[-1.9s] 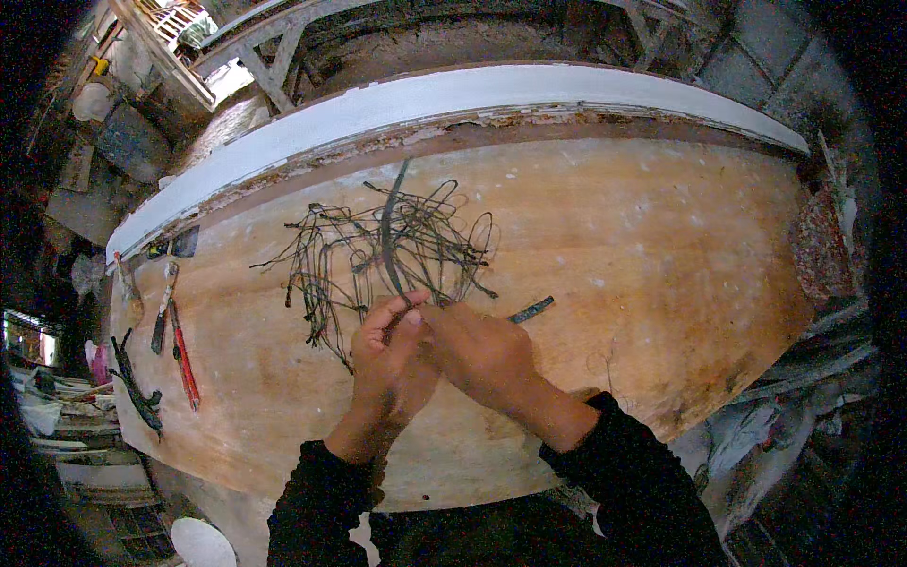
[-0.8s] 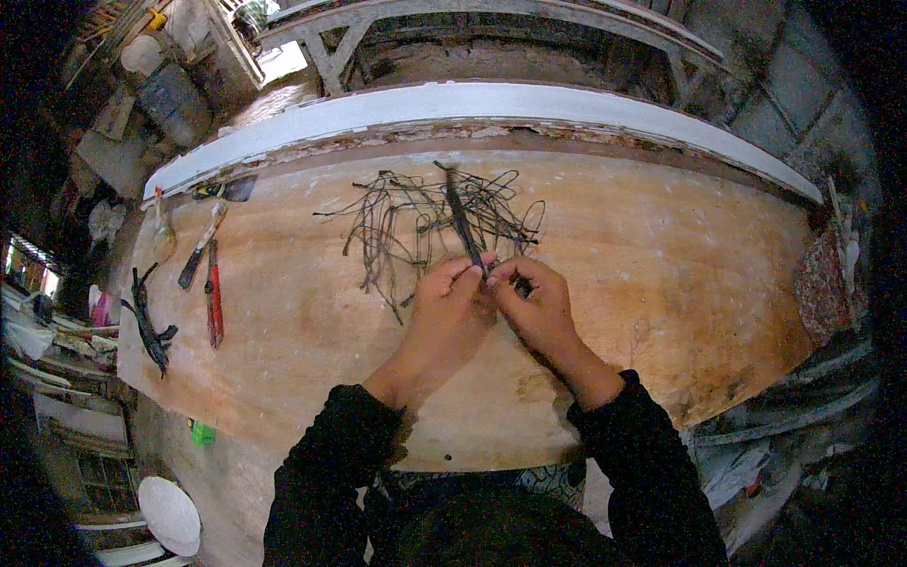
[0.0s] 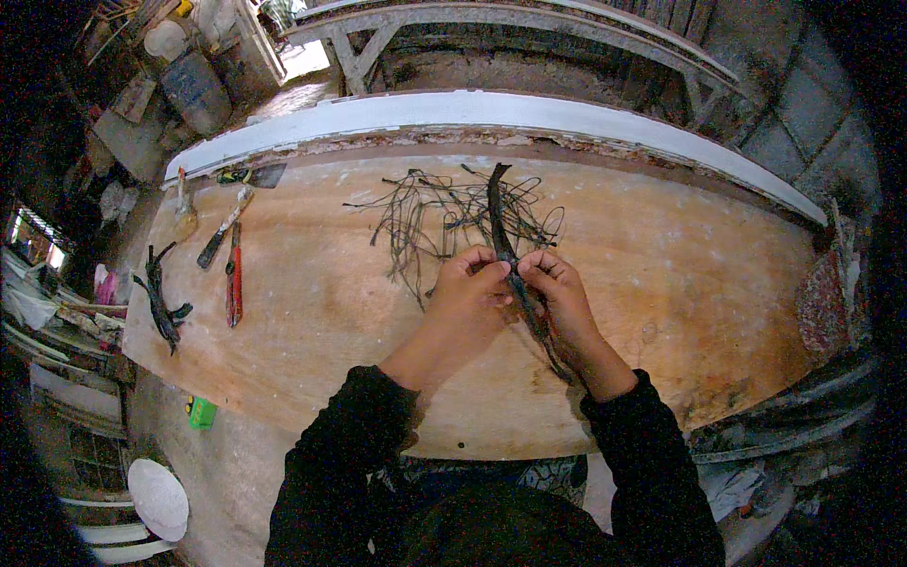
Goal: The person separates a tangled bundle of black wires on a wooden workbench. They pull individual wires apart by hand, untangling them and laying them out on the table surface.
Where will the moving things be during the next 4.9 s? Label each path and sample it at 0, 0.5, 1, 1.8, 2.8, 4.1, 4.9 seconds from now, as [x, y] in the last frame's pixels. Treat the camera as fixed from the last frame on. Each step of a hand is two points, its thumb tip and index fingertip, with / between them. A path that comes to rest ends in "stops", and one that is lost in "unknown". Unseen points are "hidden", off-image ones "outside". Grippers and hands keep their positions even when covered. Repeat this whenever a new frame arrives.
wide black rubber strip: [514, 276] [509, 273] [508, 278] [493, 278] [507, 259] [496, 409] [553, 452]
left hand: [507, 266]/[504, 262] [509, 279]/[509, 265] [512, 280]/[514, 270] [492, 273]/[487, 263] [501, 259]/[505, 253] [469, 383]/[493, 385] [415, 427]/[449, 421]
right hand: [526, 264]/[523, 270] [517, 265]/[517, 267] [515, 268]/[515, 264] [506, 281]/[506, 265] [522, 265]/[530, 258] [515, 395]/[510, 403] [561, 452]/[548, 453]

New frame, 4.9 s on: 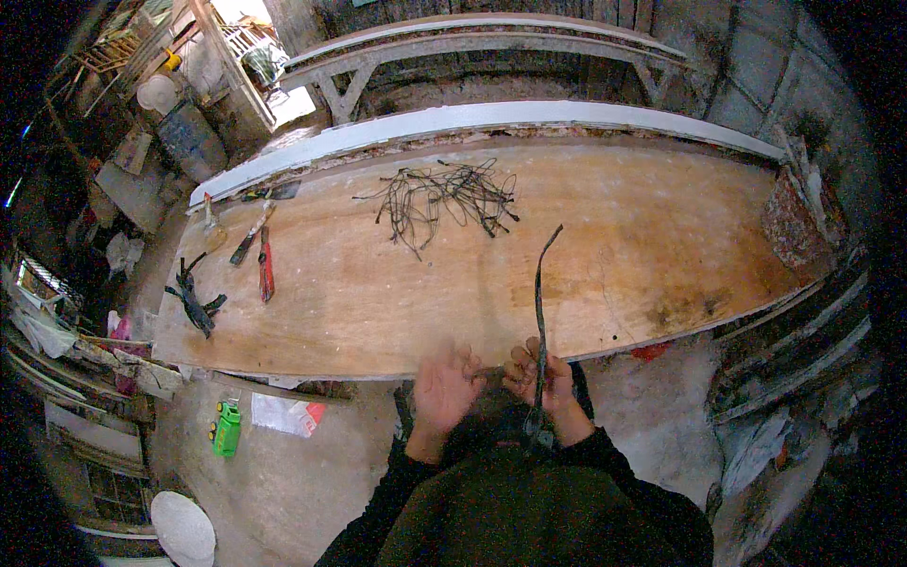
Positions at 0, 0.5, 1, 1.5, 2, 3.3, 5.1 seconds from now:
wide black rubber strip: [541, 354] [486, 323] [483, 361] [480, 372] [480, 376] [476, 373] [476, 318]
left hand: [423, 354]/[450, 341] [420, 316]/[448, 300] [445, 369]/[461, 350] [488, 381]/[487, 376] [484, 386]/[480, 381] [476, 389]/[477, 375] [483, 328]/[477, 324]
right hand: [547, 352]/[537, 358] [496, 326]/[502, 326] [491, 370]/[500, 368] [492, 381]/[496, 380] [491, 387]/[493, 383] [510, 380]/[516, 374] [499, 324]/[497, 312]

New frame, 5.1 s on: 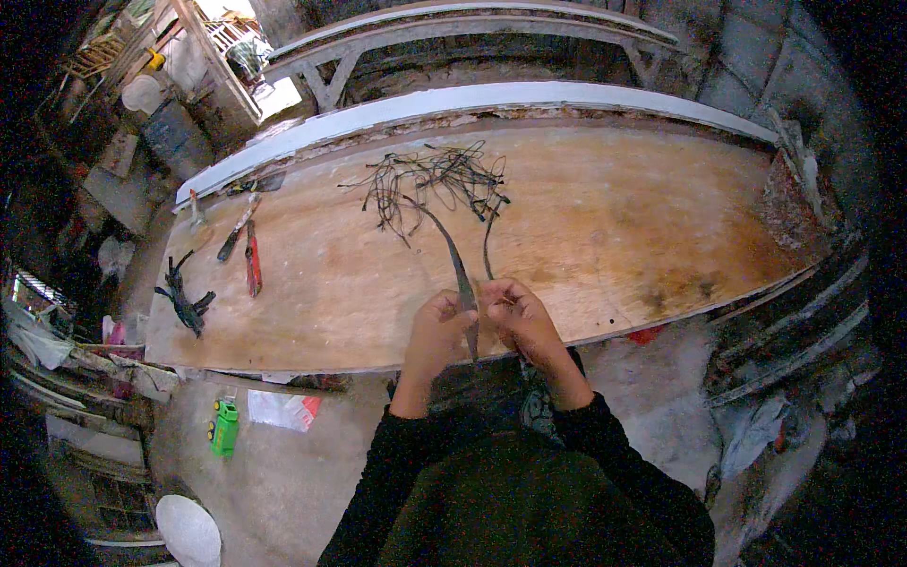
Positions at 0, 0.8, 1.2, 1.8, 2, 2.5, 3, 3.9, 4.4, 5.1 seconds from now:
wide black rubber strip: [468, 301] [477, 314] [474, 330] [385, 345] [258, 388] [408, 301] [407, 339] [476, 355] [482, 356] [485, 359]
thin black rubber strip: hidden hidden hidden [532, 310] [590, 285] [525, 249] [513, 265] stops
left hand: [475, 311]/[468, 307] [477, 325]/[473, 320] [471, 338]/[468, 336] [375, 360]/[382, 344] [258, 397]/[261, 391] [392, 289]/[401, 289] [391, 323]/[401, 323] [481, 368]/[467, 365] [478, 373]/[473, 364] [482, 374]/[478, 368]
right hand: [491, 307]/[489, 294] [490, 326]/[494, 321] [486, 340]/[491, 333] [542, 314]/[547, 311] [597, 298]/[600, 299] [522, 243]/[529, 253] [612, 257]/[584, 261] [484, 371]/[487, 364] [484, 370]/[492, 367] [491, 374]/[501, 367]

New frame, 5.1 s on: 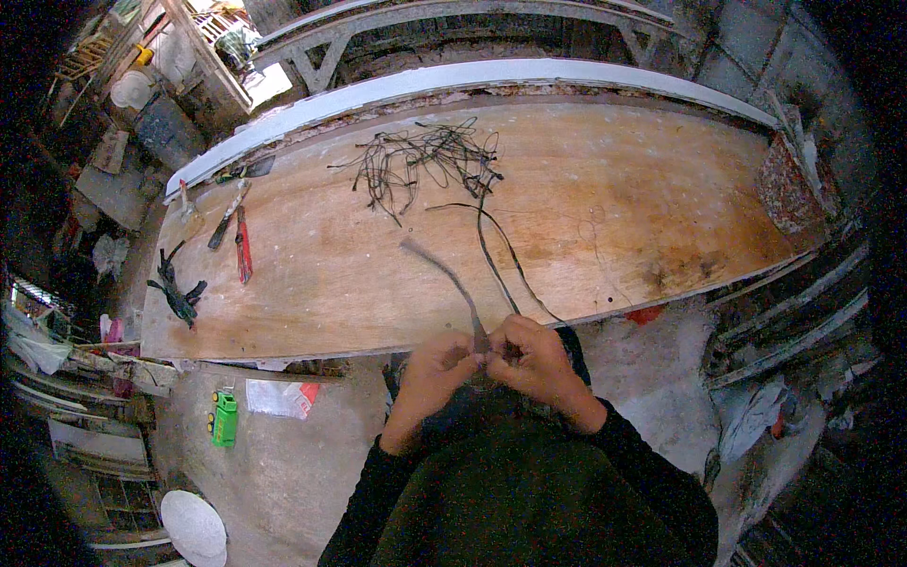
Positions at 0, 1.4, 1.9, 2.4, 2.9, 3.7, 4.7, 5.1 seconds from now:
wide black rubber strip: [482, 344] [369, 260] [354, 328] [413, 384] [491, 350] [535, 233] [504, 295] [493, 281]
thin black rubber strip: hidden [519, 172] [514, 213] stops
left hand: [480, 360]/[475, 354] [347, 246]/[354, 238] [337, 311]/[339, 304] [403, 356]/[414, 360] [452, 369]/[460, 354] [476, 334]/[476, 331] [482, 340]/[491, 341] [491, 346]/[494, 349]
right hand: [488, 360]/[499, 352] [544, 200]/[540, 199] [653, 242]/[630, 231] [653, 305]/[620, 298] [542, 349]/[544, 339] [553, 292]/[547, 281] [492, 339]/[501, 335] [492, 335]/[500, 317]

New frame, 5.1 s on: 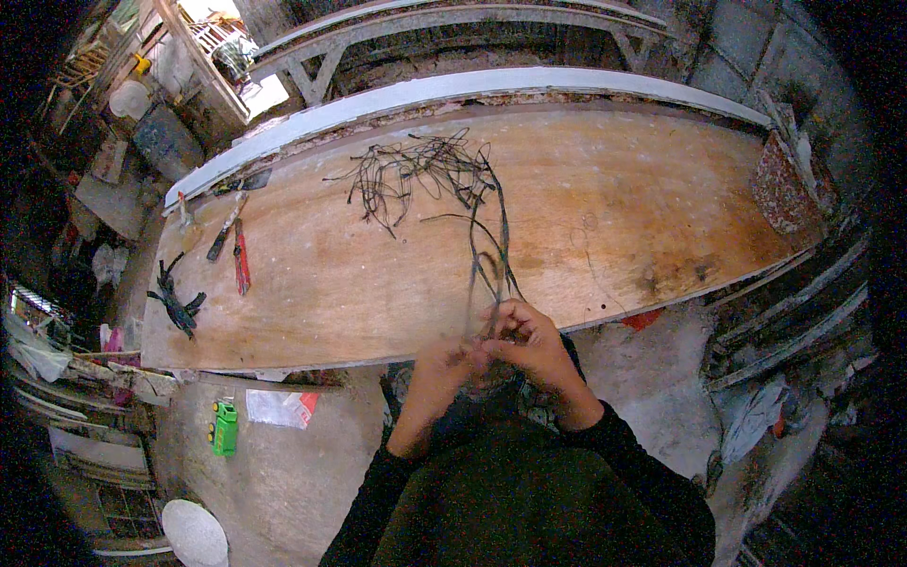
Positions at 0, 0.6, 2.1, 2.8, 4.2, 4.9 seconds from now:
wide black rubber strip: [485, 291] [512, 323] [417, 332] [440, 355] [499, 272] [463, 197]
left hand: [484, 354]/[487, 357] [488, 377]/[484, 383] [453, 349]/[448, 345] [472, 360]/[463, 359] [465, 314]/[452, 297] [459, 204]/[450, 184]
right hand: [485, 344]/[493, 326] [536, 279]/[529, 271] [474, 356]/[475, 355] [485, 352]/[474, 344] [484, 316]/[478, 307] [469, 185]/[469, 186]

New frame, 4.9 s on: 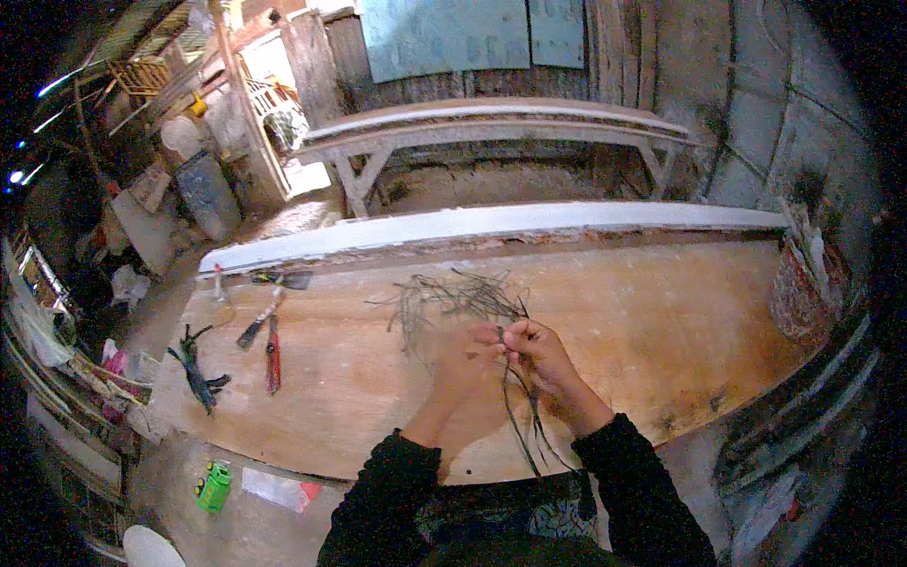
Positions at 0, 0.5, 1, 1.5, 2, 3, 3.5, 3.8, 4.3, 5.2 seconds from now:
wide black rubber strip: [503, 344] [499, 339] [505, 343] [501, 343] [499, 343] [505, 350] [495, 349] [498, 365] [498, 362] [509, 338]
left hand: [498, 350]/[492, 331] [498, 351]/[490, 328] [500, 354]/[495, 339] [499, 353]/[472, 317] [497, 346]/[475, 322] [503, 353]/[504, 343] [491, 343]/[491, 345] [484, 337]/[483, 339] [497, 348]/[500, 343] [504, 348]/[501, 329]
right hand: [510, 335]/[510, 335] [508, 346]/[506, 335] [511, 342]/[510, 341] [510, 349]/[508, 338] [504, 346]/[506, 343] [508, 349]/[514, 346] [501, 348]/[501, 344] [503, 351]/[516, 342] [505, 348]/[516, 345] [513, 335]/[520, 310]

